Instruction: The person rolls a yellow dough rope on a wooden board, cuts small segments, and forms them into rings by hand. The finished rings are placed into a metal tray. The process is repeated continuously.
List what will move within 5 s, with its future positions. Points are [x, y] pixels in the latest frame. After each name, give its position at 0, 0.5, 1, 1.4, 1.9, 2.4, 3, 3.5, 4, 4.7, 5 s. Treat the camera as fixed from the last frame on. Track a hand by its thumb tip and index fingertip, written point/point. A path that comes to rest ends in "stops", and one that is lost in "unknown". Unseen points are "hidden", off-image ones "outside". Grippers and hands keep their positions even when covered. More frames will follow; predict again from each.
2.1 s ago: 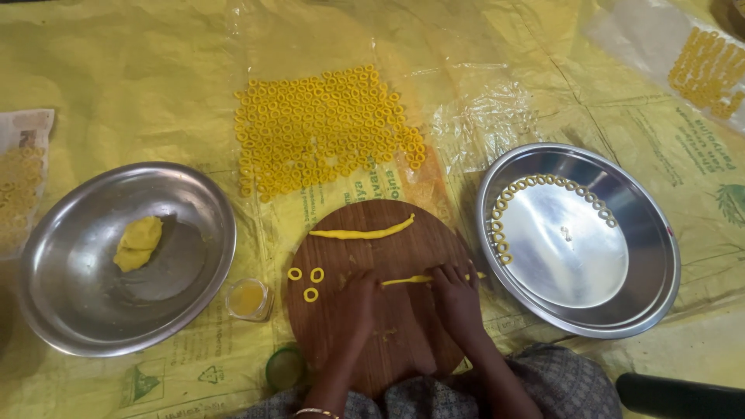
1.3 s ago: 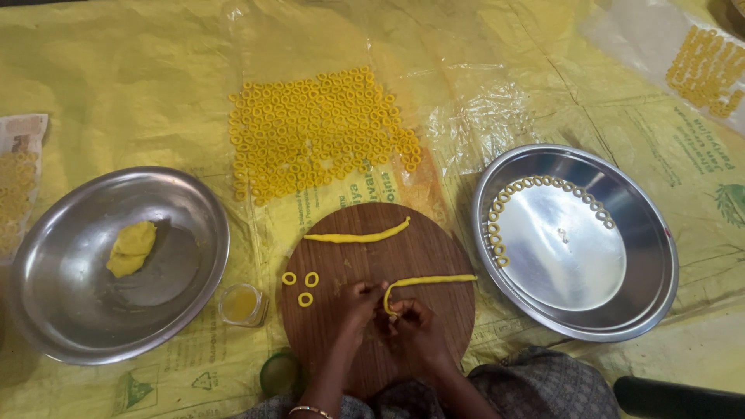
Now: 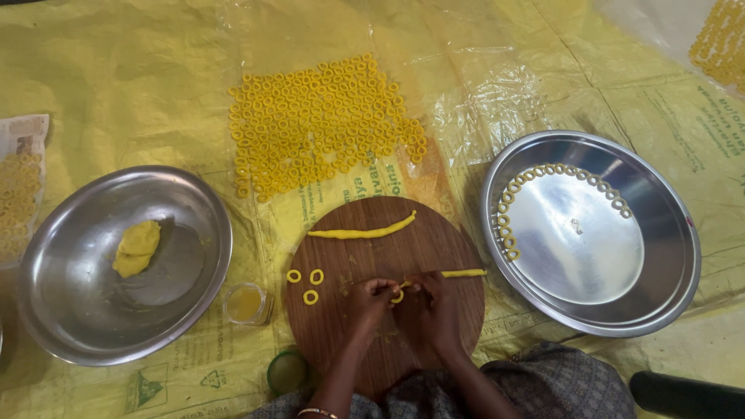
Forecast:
small yellow dough ring: [397, 294] [392, 291] [376, 283] [390, 294] [396, 289] [398, 291] [395, 291] [394, 293] [392, 290] stops
left hand: [397, 287]/[397, 286] [392, 288]/[390, 281] [373, 275]/[374, 271] [389, 282]/[387, 281] [387, 279]/[395, 285] [393, 287]/[390, 277] [390, 286]/[390, 282] [391, 288]/[387, 279] [388, 285]/[388, 279] [386, 283]/[389, 282] [392, 288]/[388, 282]
right hand: [412, 290]/[406, 278] [397, 304]/[393, 285] [396, 305]/[392, 295] [392, 300]/[394, 288] [403, 287]/[399, 282] stops

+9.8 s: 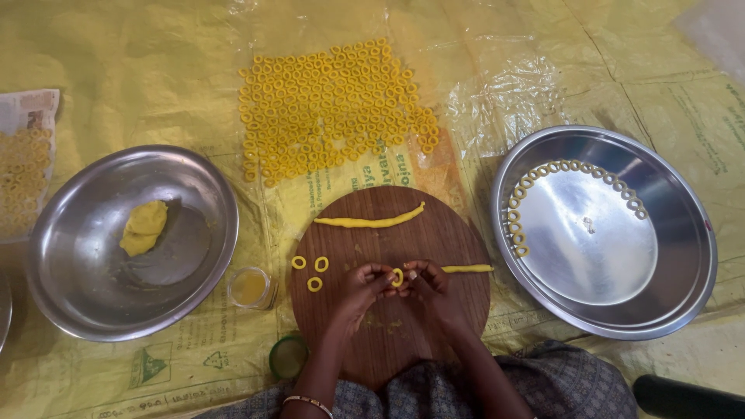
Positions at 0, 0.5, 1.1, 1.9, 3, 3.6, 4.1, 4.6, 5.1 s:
short yellow dough rope: [463, 268] [463, 268] [463, 268] [463, 268] [446, 265] [443, 270] [448, 269] [444, 283] [458, 272]
small yellow dough ring: [397, 277] [399, 278] [393, 273] [308, 251] [329, 245] stops
left hand: [394, 275]/[393, 271] [390, 269]/[395, 268] [391, 270]/[391, 266] [316, 252]/[312, 247] [408, 269]/[411, 260] [400, 272]/[398, 270] [381, 269]/[379, 252] [373, 283]/[370, 270] [383, 274]/[379, 266]
right hand: [411, 273]/[404, 269] [409, 276]/[403, 272] [410, 275]/[402, 269] [416, 274]/[410, 266] [443, 278]/[440, 260] [414, 289]/[415, 267] [399, 285]/[403, 249] [412, 316]/[402, 288] [440, 292]/[429, 274]

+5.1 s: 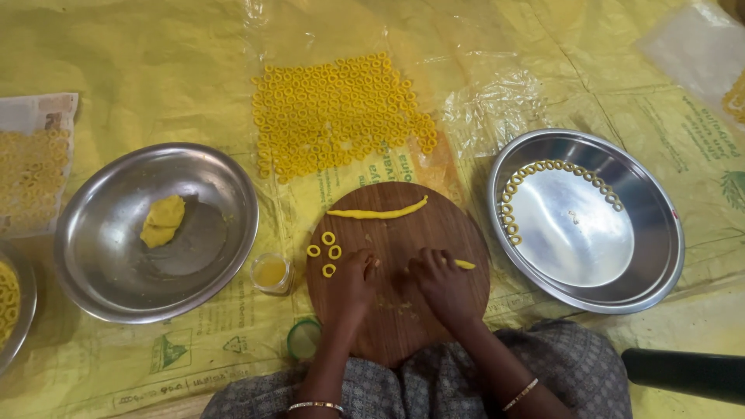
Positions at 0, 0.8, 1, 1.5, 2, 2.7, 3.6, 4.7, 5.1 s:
short yellow dough rope: [442, 262] [437, 259] [437, 258] [419, 262] [407, 269] [418, 283] hidden hidden [415, 282]
right hand: [426, 282]/[416, 266] [453, 252]/[451, 239] [453, 259]/[447, 244] [417, 277]/[426, 249] [405, 278]/[412, 244] [400, 316]/[391, 285] [401, 291]/[409, 259] [385, 260]/[387, 226] [413, 306]/[411, 274]

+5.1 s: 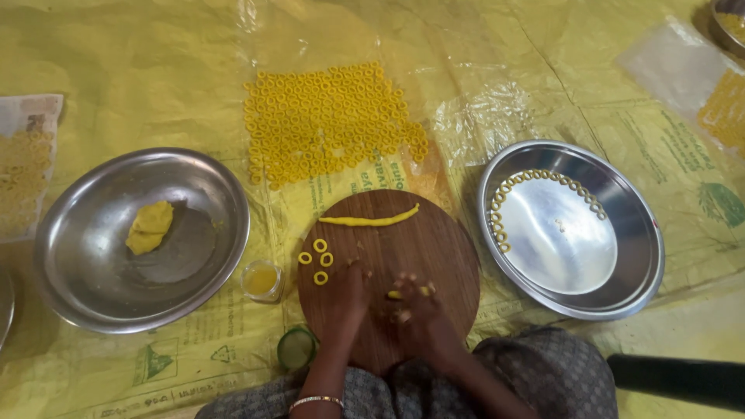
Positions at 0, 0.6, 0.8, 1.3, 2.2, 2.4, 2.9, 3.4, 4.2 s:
short yellow dough rope: [407, 292] [414, 288] [413, 291] [410, 296] [409, 275] [414, 293] [411, 290] [410, 282] [415, 291]
right hand: [406, 316]/[403, 284] [374, 324]/[382, 282] [380, 331]/[384, 291] [382, 342]/[383, 301] [377, 293]/[381, 259] [386, 331]/[390, 293] [385, 321]/[392, 283] [391, 303]/[396, 268] [398, 325]/[404, 289]

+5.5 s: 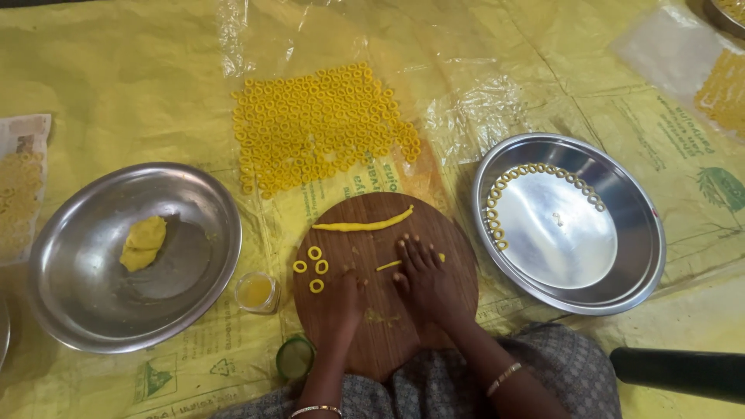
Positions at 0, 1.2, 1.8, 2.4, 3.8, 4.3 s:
short yellow dough rope: [411, 262] [417, 270] [416, 259] [425, 258] stops
right hand: [396, 277]/[401, 243] [410, 296]/[417, 262] [407, 273]/[416, 241] [417, 269]/[428, 237] [419, 274]/[429, 241] [422, 269]/[434, 237]

